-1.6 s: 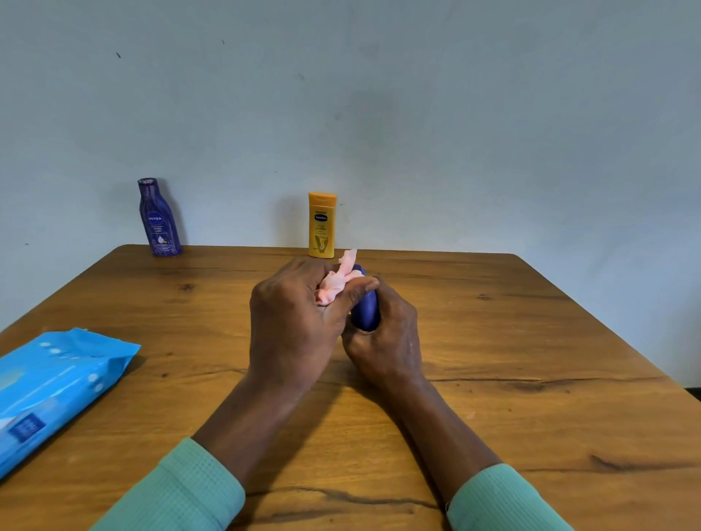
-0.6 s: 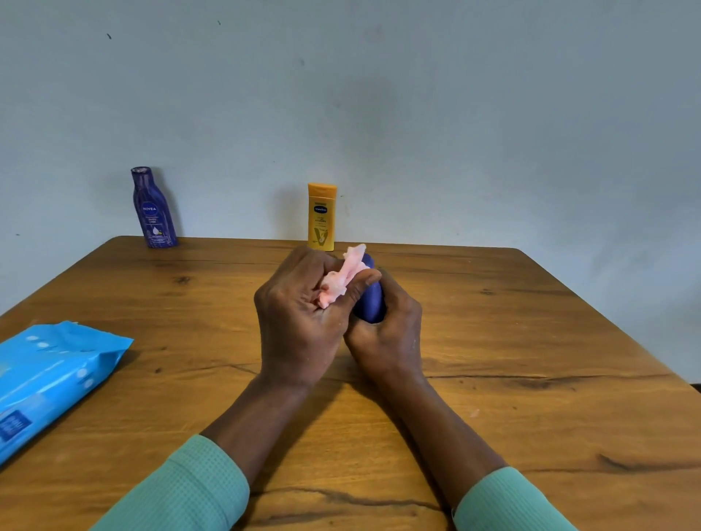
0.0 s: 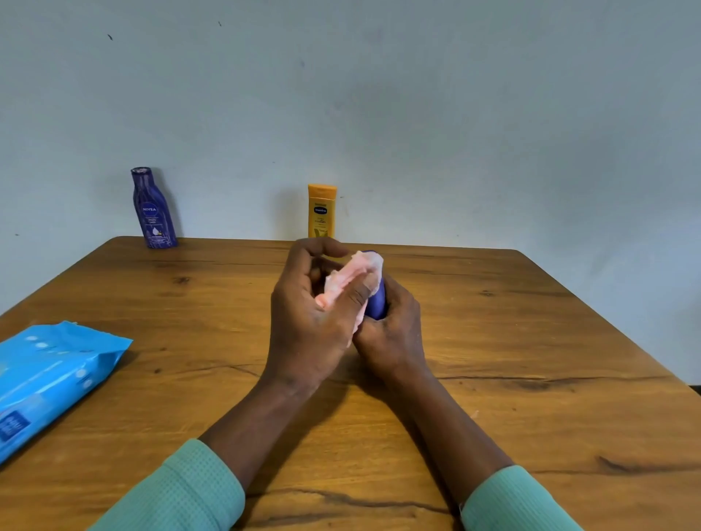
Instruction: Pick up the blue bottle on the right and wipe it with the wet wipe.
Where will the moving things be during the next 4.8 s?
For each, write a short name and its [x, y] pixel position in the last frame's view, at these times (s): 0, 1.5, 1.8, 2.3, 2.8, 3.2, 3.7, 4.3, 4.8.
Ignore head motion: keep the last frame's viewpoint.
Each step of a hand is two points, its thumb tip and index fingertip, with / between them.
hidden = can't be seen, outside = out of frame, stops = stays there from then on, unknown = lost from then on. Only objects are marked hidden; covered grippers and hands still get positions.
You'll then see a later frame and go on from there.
plain dark blue bottle: [373, 301] [370, 312] [366, 317] [350, 322] [340, 321] [351, 323] [329, 331] [366, 334] [412, 308]
crumpled pink wet wipe: [350, 281] [358, 283] [336, 286] [326, 298] [312, 285] [324, 279] [307, 284] [331, 301] [383, 339]
left hand: [370, 275]/[348, 251] [386, 280]/[354, 266] [360, 283]/[361, 270] [350, 279]/[355, 269] [328, 256]/[332, 253] [332, 247]/[342, 259] [321, 263]/[322, 266] [349, 277]/[347, 275] [419, 334]/[391, 305]
right hand: [336, 304]/[343, 281] [325, 310]/[336, 279] [337, 322]/[333, 293] [315, 330]/[323, 306] [343, 277]/[327, 302] [348, 274]/[321, 324] [349, 285]/[320, 306] [357, 273]/[334, 305] [419, 273]/[388, 296]

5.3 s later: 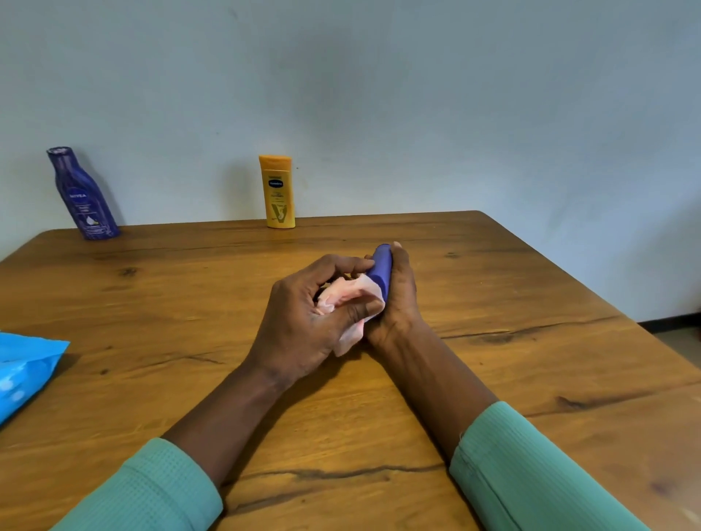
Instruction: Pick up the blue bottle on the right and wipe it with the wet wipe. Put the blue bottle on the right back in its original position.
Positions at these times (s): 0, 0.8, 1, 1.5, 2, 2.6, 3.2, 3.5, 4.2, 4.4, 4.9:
plain dark blue bottle: [379, 275] [379, 285] [377, 284] [376, 279] [372, 274] [392, 256] [445, 174] [434, 190] stops
crumpled pink wet wipe: [350, 304] [336, 312] [342, 303] [344, 303] [345, 300] [331, 311] [345, 267] [345, 266] [345, 267] [343, 266] [289, 276]
left hand: [380, 299]/[367, 273] [363, 305]/[370, 286] [364, 291]/[365, 280] [365, 280]/[362, 267] [365, 273]/[356, 264] [351, 287]/[356, 253] [348, 264]/[349, 260] [348, 263]/[348, 262] [350, 265]/[347, 263] [347, 262]/[344, 265] [268, 217]/[293, 232]
right hand: [387, 239]/[340, 273] [396, 247]/[357, 274] [391, 245]/[347, 272] [393, 245]/[344, 266] [381, 242]/[335, 269] [411, 229]/[397, 242] [446, 174]/[464, 161] [434, 192]/[448, 178] [436, 196]/[450, 189] [441, 204]/[465, 193] [296, 269]/[304, 250]

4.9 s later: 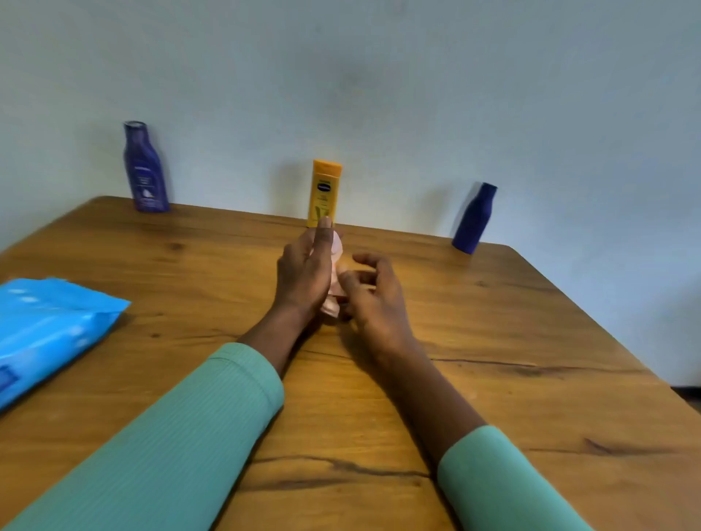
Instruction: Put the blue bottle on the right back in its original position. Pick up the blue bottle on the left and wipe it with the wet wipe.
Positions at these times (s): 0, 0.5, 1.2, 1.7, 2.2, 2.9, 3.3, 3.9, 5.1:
blue Nivea lotion bottle: [145, 169] [145, 169] [145, 169] [178, 147] [276, 253] [281, 255] [289, 270] [286, 271] [292, 275]
crumpled pink wet wipe: [333, 276] [270, 271] [273, 286] [279, 281] [321, 251] [281, 253] [297, 244] [302, 242] [306, 223]
left hand: [327, 217]/[342, 236] [232, 206]/[273, 221] [180, 164]/[113, 154] [189, 132]/[179, 139] [266, 231]/[290, 235] [270, 234]/[300, 238] [281, 239]/[313, 248] [282, 239]/[311, 256] [263, 223]/[308, 246]
right hand: [344, 270]/[352, 253] [270, 278]/[278, 261] [280, 273]/[283, 263] [287, 268]/[289, 257] [320, 261]/[325, 242] [290, 282]/[289, 233] [303, 269]/[305, 232] [312, 265]/[316, 228] [298, 268]/[306, 239]

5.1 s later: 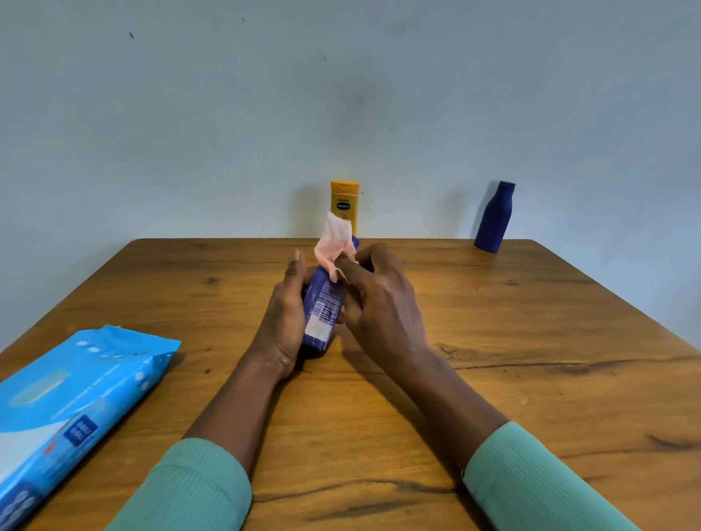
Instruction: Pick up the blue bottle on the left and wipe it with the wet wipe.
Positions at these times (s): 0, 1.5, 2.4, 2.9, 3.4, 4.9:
blue Nivea lotion bottle: [328, 298] [306, 280] [289, 272] [286, 272] [289, 273] [302, 267]
crumpled pink wet wipe: [335, 246] [299, 275] [302, 297] [293, 307] [295, 292] [335, 288]
left hand: [296, 252]/[339, 268] [296, 262]/[320, 266] [270, 252]/[307, 269] [256, 247]/[297, 268] [284, 257]/[317, 271] [280, 251]/[318, 253]
right hand: [333, 291]/[337, 262] [324, 301]/[318, 278] [305, 340]/[300, 310] [296, 341]/[293, 319] [306, 323]/[298, 300] [302, 290]/[325, 282]

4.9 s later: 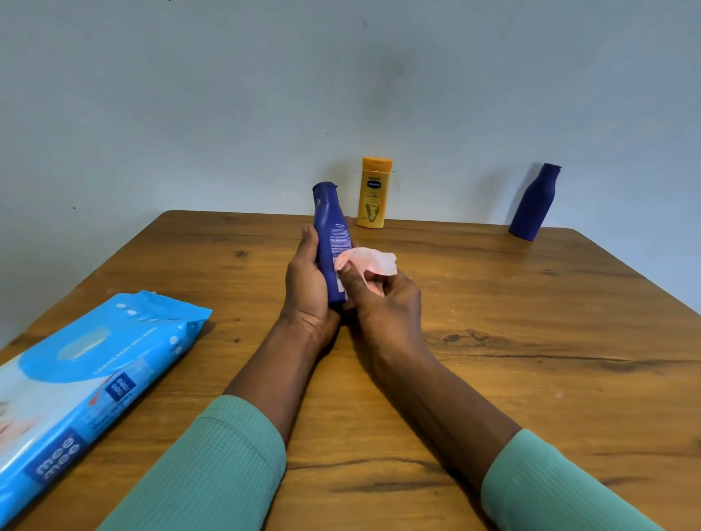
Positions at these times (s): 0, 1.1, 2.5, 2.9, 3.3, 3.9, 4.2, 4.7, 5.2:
blue Nivea lotion bottle: [333, 243] [332, 245] [335, 245] [325, 249] [328, 245] [328, 245] [334, 248] [353, 255] [378, 270]
crumpled pink wet wipe: [366, 266] [353, 286] [346, 295] [361, 296] [347, 292] [365, 293] [366, 288] [369, 272] [384, 275]
left hand: [312, 226]/[349, 230] [317, 226]/[357, 230] [319, 225]/[359, 233] [308, 230]/[349, 231] [312, 229]/[352, 232] [311, 228]/[353, 231] [312, 231]/[350, 235] [332, 227]/[371, 239] [372, 229]/[403, 239]
right hand: [334, 266]/[355, 260] [333, 281]/[359, 264] [322, 297]/[355, 260] [339, 291]/[354, 259] [324, 301]/[352, 262] [346, 277]/[350, 265] [345, 271]/[354, 267] [351, 258]/[362, 267] [386, 223]/[360, 255]

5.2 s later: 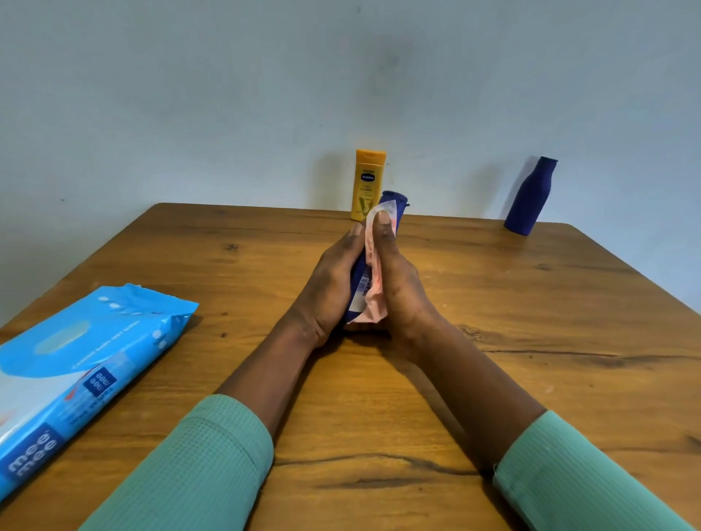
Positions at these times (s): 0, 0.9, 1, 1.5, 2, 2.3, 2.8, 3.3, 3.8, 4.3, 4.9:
blue Nivea lotion bottle: [368, 263] [381, 273] [387, 278] [362, 267] [376, 276] [379, 280] [373, 286] [366, 297] [361, 285] [371, 292] [384, 305]
crumpled pink wet wipe: [375, 268] [395, 284] [402, 287] [382, 289] [390, 289] [397, 291] [407, 291] [408, 291] [383, 298] [396, 295] [399, 297]
left hand: [362, 221]/[395, 232] [373, 235]/[407, 266] [378, 238]/[412, 269] [350, 231]/[379, 245] [375, 234]/[369, 243] [391, 253]/[392, 250] [380, 253]/[394, 269] [379, 257]/[387, 274] [365, 249]/[380, 266] [368, 246]/[380, 274] [379, 251]/[391, 278]
right hand: [376, 214]/[352, 248] [426, 227]/[387, 251] [433, 232]/[395, 251] [383, 240]/[382, 234] [396, 240]/[395, 238] [408, 239]/[410, 245] [412, 237]/[397, 236] [400, 236]/[392, 244] [393, 239]/[368, 260] [389, 238]/[376, 260] [380, 244]/[373, 259]

